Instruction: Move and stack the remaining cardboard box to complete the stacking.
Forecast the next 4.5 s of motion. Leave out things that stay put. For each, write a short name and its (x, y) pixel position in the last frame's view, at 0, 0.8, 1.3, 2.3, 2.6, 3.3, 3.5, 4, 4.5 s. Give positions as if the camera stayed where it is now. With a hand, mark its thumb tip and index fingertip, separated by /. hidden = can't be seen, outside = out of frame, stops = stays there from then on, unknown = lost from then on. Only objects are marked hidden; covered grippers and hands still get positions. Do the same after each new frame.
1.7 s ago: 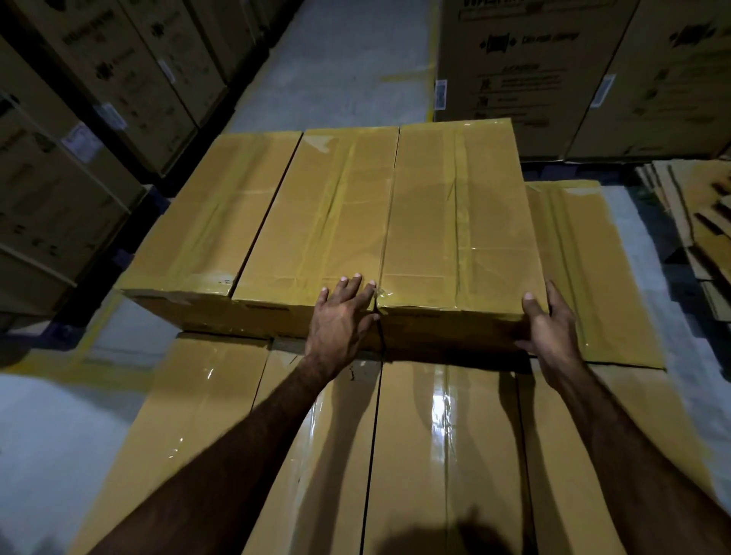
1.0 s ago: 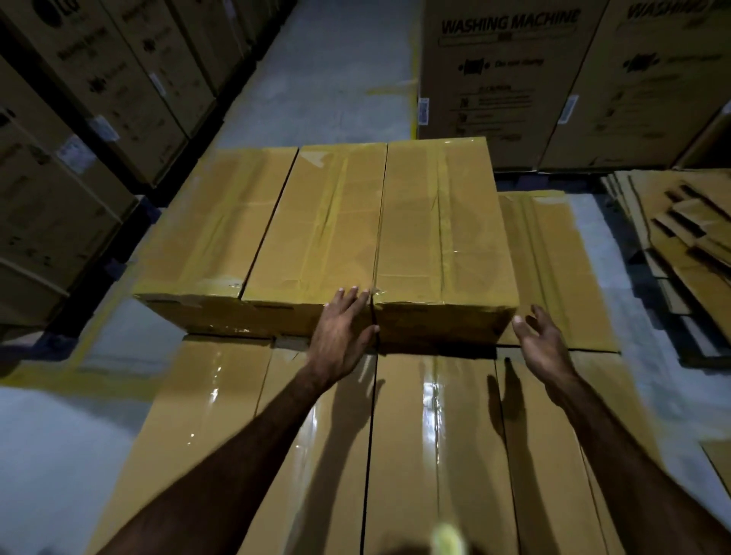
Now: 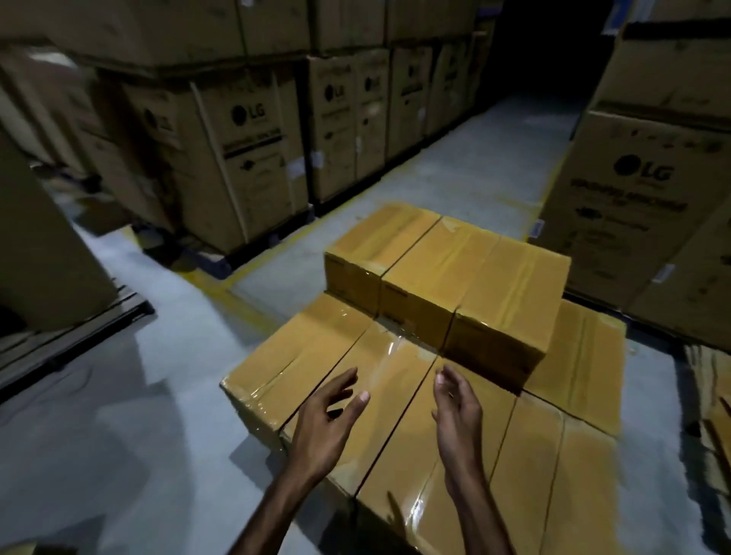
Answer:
left hand: (365, 393)/(355, 364) outside outside outside outside outside outside outside outside
right hand: (439, 378)/(446, 361) outside outside outside outside outside outside outside outside

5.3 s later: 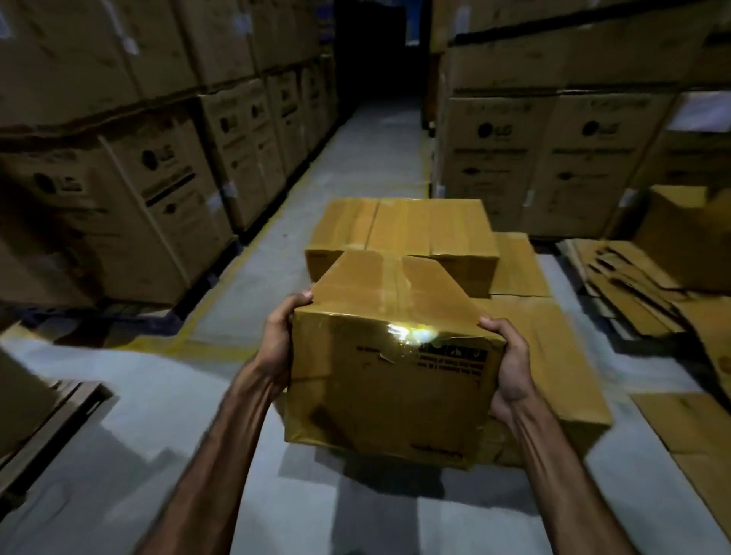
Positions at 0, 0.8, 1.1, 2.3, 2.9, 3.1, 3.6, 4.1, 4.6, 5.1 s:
taped brown cardboard box with a small grey tab: (392, 357) (593, 312) (654, 310) (628, 240) (587, 231) (574, 227) (538, 227) (526, 237) (525, 240) (518, 245)
left hand: (309, 296)/(335, 301) (541, 237)/(560, 247) (602, 237)/(610, 254) (612, 218)/(596, 216) (582, 226)/(572, 216) (575, 222)/(559, 216) (521, 221)/(524, 213) (514, 224)/(512, 224) (526, 226)/(509, 230) (526, 227)/(508, 231)
right hand: (482, 317)/(457, 311) (698, 285)/(676, 283) outside (699, 229)/(686, 222) (637, 209)/(641, 212) (619, 207)/(618, 212) (574, 221)/(577, 223) (562, 233)/(561, 234) (558, 239)/(559, 241) (554, 251)/(553, 251)

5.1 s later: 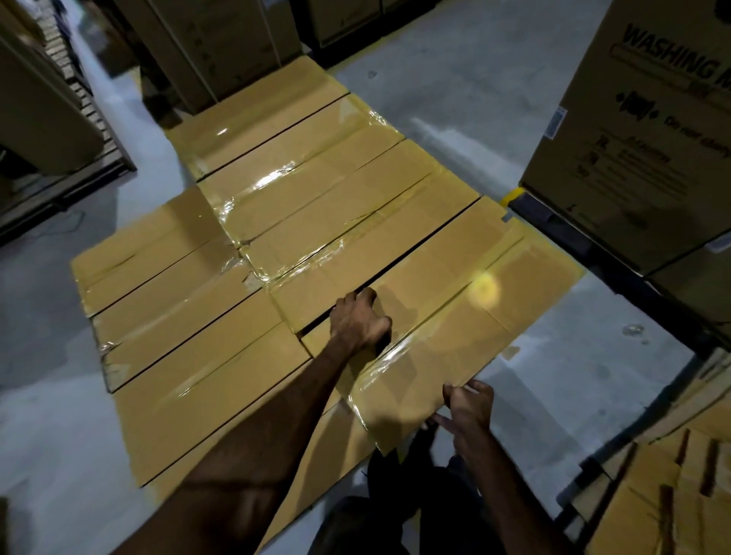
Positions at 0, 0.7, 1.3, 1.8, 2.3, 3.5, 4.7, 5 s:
taped brown cardboard box with a small grey tab: (443, 320) (444, 320) (447, 312) (448, 312) (444, 315) (426, 311) (447, 303) (447, 291)
left hand: (389, 320)/(374, 298) (364, 333)/(349, 313) (349, 346)/(295, 340) (350, 348)/(300, 335) (345, 349)/(293, 337) (338, 348)/(300, 327) (347, 377)/(307, 359) (346, 414)/(313, 382)
right hand: (440, 389)/(460, 385) (442, 388)/(462, 373) (441, 384)/(458, 374) (439, 386)/(454, 374) (482, 364)/(501, 357) (501, 229)/(510, 219) (477, 340)/(494, 308) (435, 396)/(456, 363)

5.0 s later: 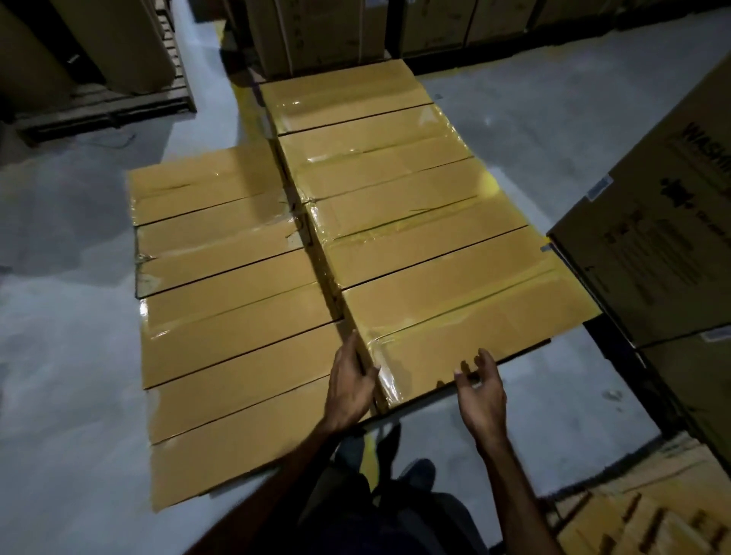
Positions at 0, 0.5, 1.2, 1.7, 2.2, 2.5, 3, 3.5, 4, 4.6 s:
left hand: (378, 365)/(353, 331) (301, 418)/(274, 382) outside outside outside outside outside outside outside outside
right hand: (458, 371)/(481, 351) (378, 392)/(395, 360) outside outside outside outside outside outside outside outside

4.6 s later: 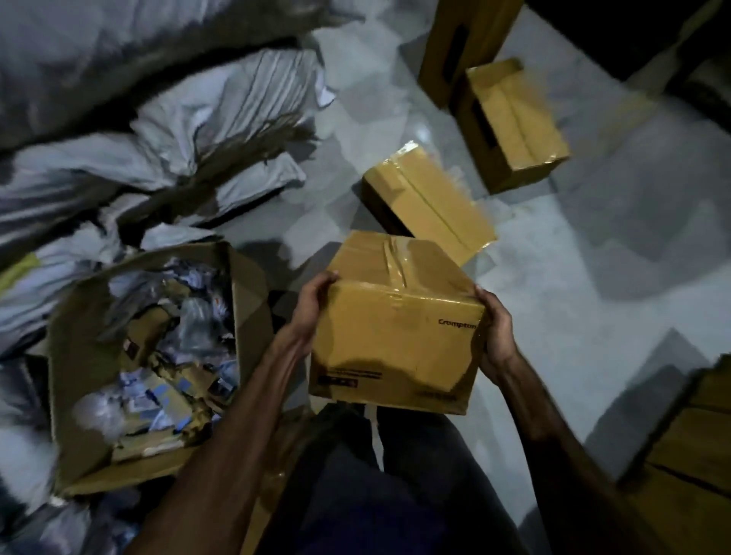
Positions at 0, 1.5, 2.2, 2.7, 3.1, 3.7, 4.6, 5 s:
taped brown Crompton cardboard box: (397, 323) outside outside outside outside outside outside outside
left hand: (339, 273)/(352, 282) outside outside outside outside outside outside outside
right hand: (477, 285)/(452, 288) outside outside outside outside outside outside outside

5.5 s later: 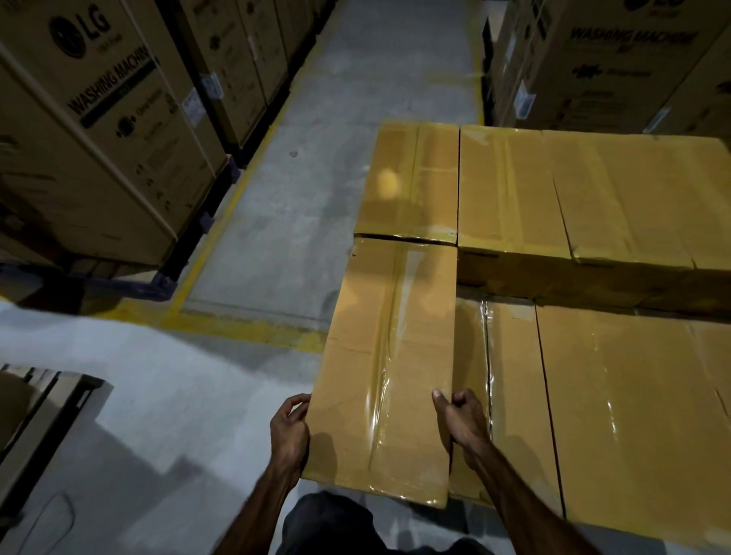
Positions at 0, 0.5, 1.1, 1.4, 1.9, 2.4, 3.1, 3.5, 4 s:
left hand: (302, 429)/(316, 407) (328, 407)/(327, 383) (359, 331)/(352, 317) (354, 333)/(351, 315) (352, 331)/(348, 313) (351, 333)/(348, 313) (317, 410)/(319, 415) (305, 483)/(324, 465) (323, 483)/(325, 462)
right hand: (435, 391)/(447, 405) (435, 387)/(446, 380) (435, 334)/(441, 318) (436, 333)/(441, 315) (433, 331)/(440, 311) (436, 335)/(441, 314) (419, 404)/(432, 365) (335, 483)/(316, 430) (313, 494)/(289, 451)

